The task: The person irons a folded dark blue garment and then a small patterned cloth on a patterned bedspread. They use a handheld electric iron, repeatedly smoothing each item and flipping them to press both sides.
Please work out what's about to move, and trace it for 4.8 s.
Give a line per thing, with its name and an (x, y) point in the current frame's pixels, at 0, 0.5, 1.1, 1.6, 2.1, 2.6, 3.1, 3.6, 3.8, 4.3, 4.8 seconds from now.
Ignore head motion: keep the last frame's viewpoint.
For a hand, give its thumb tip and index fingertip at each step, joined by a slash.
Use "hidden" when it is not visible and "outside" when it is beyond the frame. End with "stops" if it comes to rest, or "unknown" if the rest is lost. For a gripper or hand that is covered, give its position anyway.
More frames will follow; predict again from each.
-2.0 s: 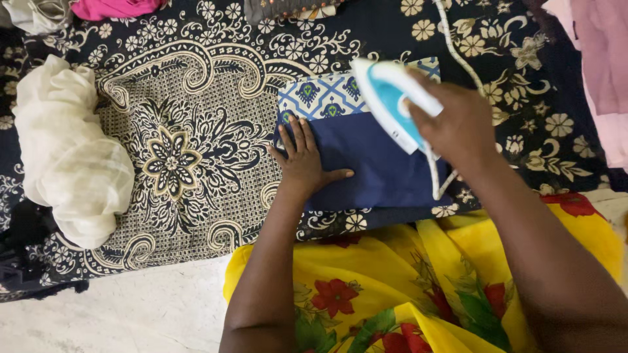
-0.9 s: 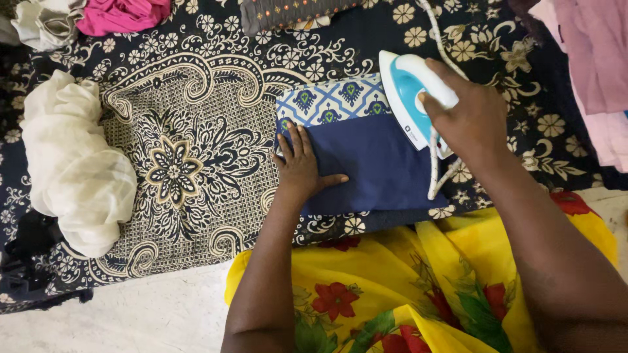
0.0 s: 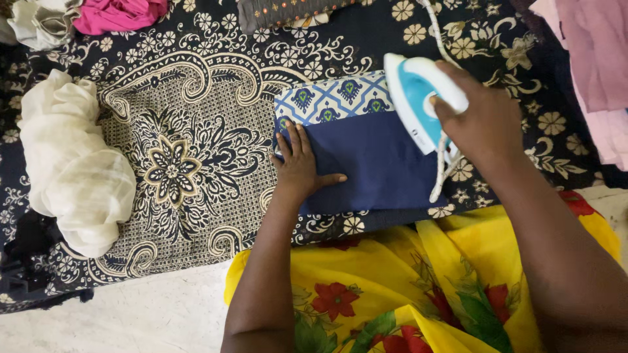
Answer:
white and turquoise electric iron: (424, 102) (369, 148) (434, 100) (357, 155) (417, 99) (338, 145) (341, 144) (340, 142) (351, 132) (411, 96) (359, 109)
left hand: (345, 183)/(295, 127) (344, 182)/(294, 126) (345, 183)/(294, 126) (344, 182)/(293, 126) (343, 184)/(293, 127) (339, 186)/(292, 124) (339, 187)/(293, 124) (334, 190)/(294, 123) (337, 190)/(294, 122) (334, 190)/(293, 123) (337, 183)/(291, 119)
right hand: (432, 103)/(439, 63) (382, 155)/(375, 122) (436, 96)/(445, 58) (367, 161)/(357, 129) (418, 95)/(427, 60) (357, 203)/(352, 125) (375, 198)/(361, 151) (364, 195)/(356, 137) (376, 186)/(373, 125) (413, 154)/(424, 117) (376, 172)/(391, 116)

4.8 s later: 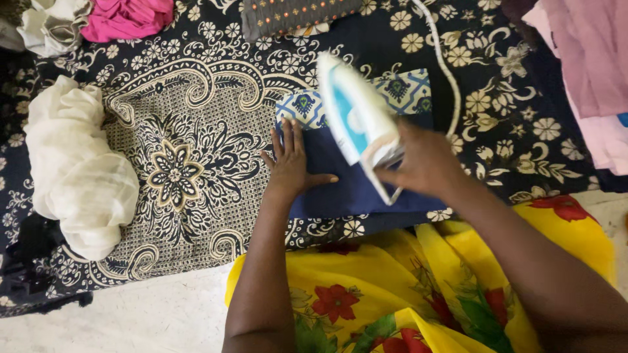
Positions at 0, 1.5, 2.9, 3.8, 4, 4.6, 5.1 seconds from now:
white and turquoise electric iron: (357, 112) (347, 146) (380, 118) (430, 99) (446, 91) (342, 154) (404, 106)
right hand: (374, 175)/(389, 119) (367, 199)/(377, 150) (398, 180)/(418, 136) (430, 156)/(462, 120) (436, 147)/(478, 118) (372, 206)/(373, 149) (411, 162)/(440, 129)

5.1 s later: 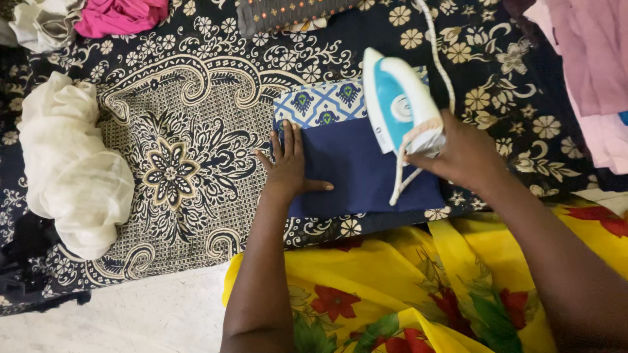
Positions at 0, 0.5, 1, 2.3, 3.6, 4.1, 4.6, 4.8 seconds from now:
white and turquoise electric iron: (400, 106) (414, 93) (340, 153) (336, 164) (339, 165) (399, 104) (396, 98) (340, 150)
left hand: (332, 194)/(290, 126) (331, 194)/(291, 126) (330, 196)/(289, 126) (329, 197)/(286, 126) (329, 197)/(287, 127) (328, 197)/(290, 125) (335, 181)/(287, 119) (333, 189)/(292, 121)
right hand: (408, 161)/(437, 128) (415, 153)/(448, 119) (369, 204)/(373, 149) (369, 214)/(364, 156) (371, 214)/(368, 156) (407, 161)/(438, 128) (401, 159)/(432, 122) (367, 201)/(371, 150)

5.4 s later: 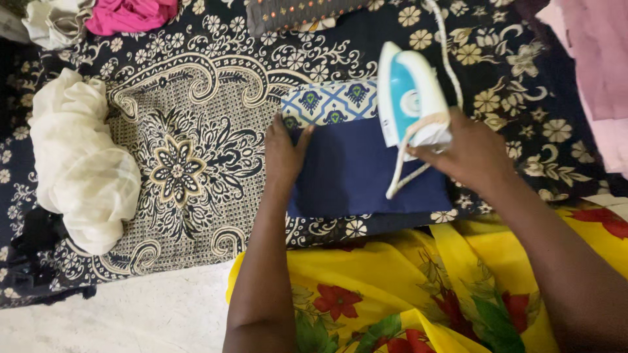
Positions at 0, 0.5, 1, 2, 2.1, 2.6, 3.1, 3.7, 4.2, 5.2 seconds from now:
white and turquoise electric iron: (411, 99) (494, 77) (496, 77) (424, 102) (387, 125) (391, 94) (354, 154) (415, 92) (346, 172) (354, 166)
folded dark blue garment with patterned border: (360, 146) (359, 149) (382, 149) (360, 155) (360, 139) stops
left hand: (313, 128)/(275, 114) (299, 125)/(288, 123) (307, 121)/(293, 102) (328, 168)/(298, 147) (348, 182)/(297, 149) (357, 188)/(299, 147) (352, 199)/(292, 147) (339, 200)/(279, 152) (286, 167)/(254, 147) (337, 214)/(288, 150)
right hand: (412, 154)/(450, 125) (478, 131)/(524, 104) (477, 131)/(520, 100) (423, 155)/(445, 100) (396, 174)/(404, 120) (401, 126)/(425, 101) (379, 189)/(386, 146) (414, 128)/(446, 105) (370, 203)/(373, 166) (383, 201)/(385, 160)

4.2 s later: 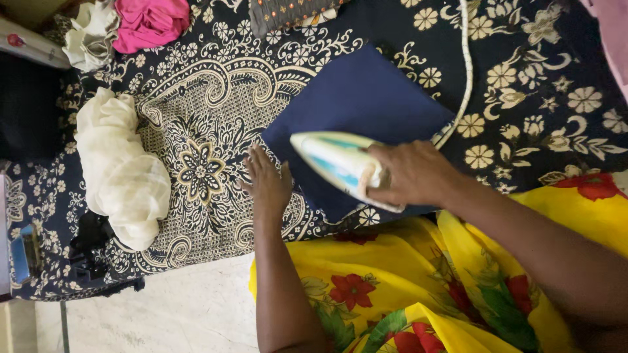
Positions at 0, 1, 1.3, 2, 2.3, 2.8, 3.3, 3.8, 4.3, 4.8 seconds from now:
white and turquoise electric iron: (343, 166) (351, 159) (418, 76) (353, 146) (433, 66) (500, 46) (494, 47) (524, 40) (377, 116) (401, 61)
folded dark blue garment with patterned border: (355, 131) (355, 131) (355, 131) (355, 131) (355, 131) (347, 137) (336, 79) (367, 121) (363, 107) (363, 107)
left hand: (288, 162)/(254, 146) (341, 207)/(287, 146) (343, 208)/(289, 143) (347, 197)/(293, 140) (313, 140)/(260, 133) (292, 136)/(288, 135) (270, 70)/(236, 42) (315, 191)/(323, 193) (366, 155)/(310, 129) (359, 144)/(304, 125)
right hand: (370, 196)/(373, 156) (382, 194)/(384, 149) (425, 117)/(461, 86) (383, 181)/(390, 138) (437, 103)/(474, 73) (520, 79)/(582, 24) (504, 75)/(552, 44) (522, 55)/(575, 19) (402, 152)/(392, 109) (418, 77)/(440, 52)

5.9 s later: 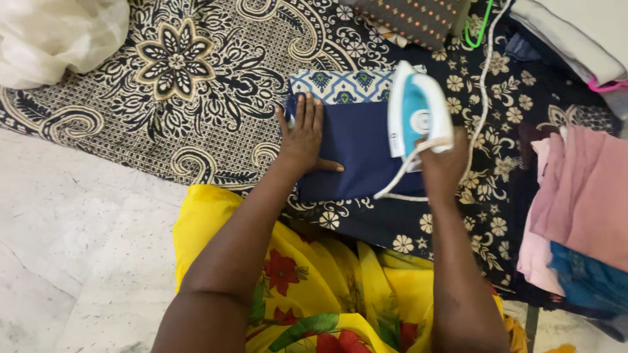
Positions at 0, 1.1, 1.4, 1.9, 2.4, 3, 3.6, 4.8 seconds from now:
white and turquoise electric iron: (418, 115) (417, 129) (370, 145) (433, 115) (382, 152) (419, 118) (406, 114) (430, 131)
left hand: (340, 174)/(314, 101) (356, 166)/(326, 92) (348, 180)/(335, 102) (346, 181)/(333, 105) (343, 177)/(328, 103) (342, 181)/(325, 103) (341, 182)/(320, 103) (337, 181)/(320, 101)
right hand: (417, 143)/(437, 135) (420, 148)/(440, 145) (377, 167)/(394, 160) (434, 136)/(450, 133) (394, 179)/(404, 175) (423, 143)/(433, 136) (411, 137)/(425, 131) (434, 155)/(449, 148)

